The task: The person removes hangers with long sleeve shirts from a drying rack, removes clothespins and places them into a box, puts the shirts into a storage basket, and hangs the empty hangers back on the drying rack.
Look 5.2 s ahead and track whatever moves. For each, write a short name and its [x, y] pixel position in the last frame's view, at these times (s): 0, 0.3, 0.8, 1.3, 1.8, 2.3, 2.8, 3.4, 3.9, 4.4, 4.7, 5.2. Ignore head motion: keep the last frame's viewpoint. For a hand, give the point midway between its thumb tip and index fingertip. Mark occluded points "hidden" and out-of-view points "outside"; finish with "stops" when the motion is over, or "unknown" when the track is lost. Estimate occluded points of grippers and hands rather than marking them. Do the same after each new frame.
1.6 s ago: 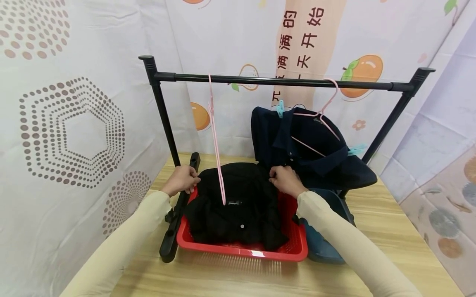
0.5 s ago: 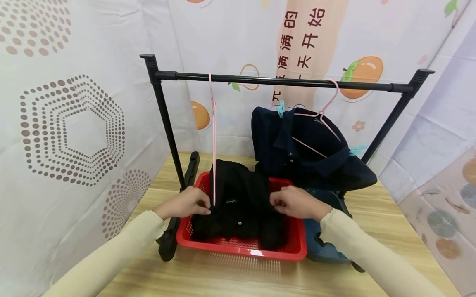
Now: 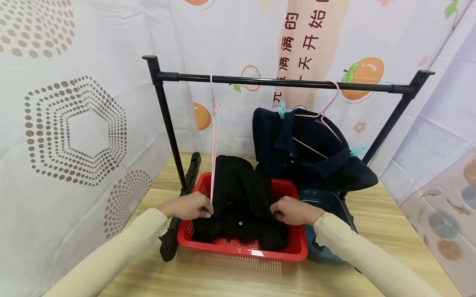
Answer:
black shirt: [239, 205] [241, 206] [241, 206] [241, 203] [239, 201] [241, 212] [241, 212] [240, 216] stops
left hand: [207, 219] [210, 193] [215, 185] [213, 172] [208, 195] [208, 228] [221, 195] [217, 213] [210, 243] [211, 242] [207, 231] [184, 221]
right hand: [275, 220] [274, 191] [262, 183] [263, 166] [266, 191] [265, 236] [266, 194] [266, 208] [270, 247] [274, 245] [275, 237] [286, 223]

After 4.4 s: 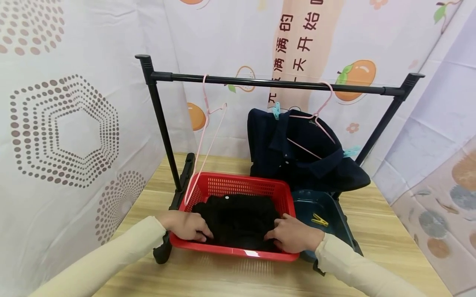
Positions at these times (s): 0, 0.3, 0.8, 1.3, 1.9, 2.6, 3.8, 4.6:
navy collared shirt: [302, 157] [302, 157] [302, 157] [302, 157] [302, 157] [302, 157] [301, 156] [286, 157]
pink hanger: [314, 122] [314, 122] [314, 122] [314, 122] [314, 122] [314, 122] [313, 124] [289, 124]
light blue clothespin: [350, 153] [350, 153] [350, 153] [350, 153] [350, 153] [350, 153] [349, 153] [329, 153]
light blue clothespin: [276, 111] [276, 111] [276, 111] [276, 111] [276, 111] [276, 111] [276, 110] [254, 116]
left hand: [206, 244] [201, 233] [177, 223] [168, 232] [170, 233] [169, 234] [168, 238] [168, 238]
right hand: [269, 246] [269, 238] [281, 224] [291, 216] [305, 202] [334, 180] [362, 176] [343, 174]

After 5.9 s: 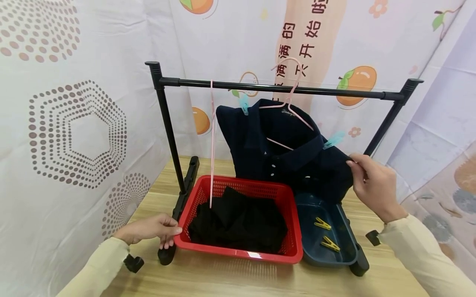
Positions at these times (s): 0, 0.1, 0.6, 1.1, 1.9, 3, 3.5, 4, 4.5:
navy collared shirt: [283, 152] [283, 153] [283, 167] [270, 180] [253, 182] [253, 203] stops
pink hanger: [287, 111] [287, 111] [289, 133] [273, 154] [249, 151] [237, 190] [235, 198] stops
light blue clothespin: [335, 140] [336, 141] [336, 162] [318, 177] [301, 175] [286, 208] [283, 215] [283, 216] [284, 212]
light blue clothespin: [245, 104] [243, 104] [246, 126] [236, 150] [209, 150] [197, 192] [196, 199] stops
left hand: [174, 239] [174, 239] [174, 238] [174, 239] [174, 239] [173, 239] [171, 237] [177, 211] [182, 213]
right hand: [351, 161] [353, 162] [352, 185] [334, 199] [319, 195] [304, 227] [301, 234] [300, 235] [301, 230]

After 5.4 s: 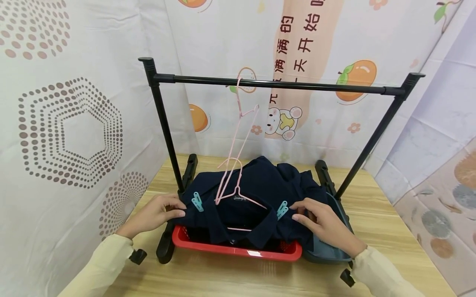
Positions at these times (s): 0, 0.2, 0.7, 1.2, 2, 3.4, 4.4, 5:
light blue clothespin: [283, 210] [283, 210] [281, 211] [280, 213] [284, 209] [301, 203] [315, 206] [322, 210]
right hand: [292, 216] [286, 213] [280, 210] [281, 213] [288, 205] [305, 202] [320, 204] [327, 208]

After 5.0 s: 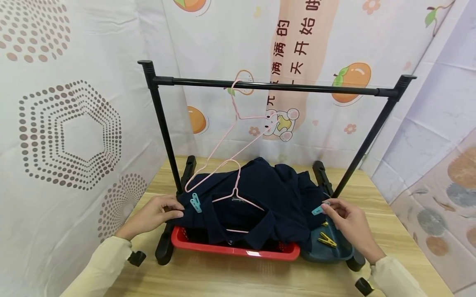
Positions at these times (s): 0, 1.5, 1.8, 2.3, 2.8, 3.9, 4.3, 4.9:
light blue clothespin: [319, 210] [330, 225] [331, 228] [332, 230] [330, 231] [324, 230] stops
right hand: [324, 207] [335, 220] [335, 224] [333, 230] [331, 233] [325, 224] [317, 217] [301, 216]

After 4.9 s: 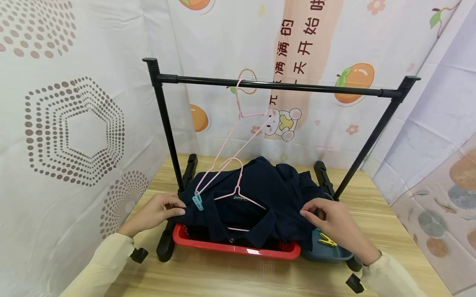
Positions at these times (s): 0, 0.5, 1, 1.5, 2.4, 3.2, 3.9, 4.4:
right hand: [303, 216] [285, 219] [268, 221] [252, 223] [224, 223] [201, 208] [190, 205] [189, 199]

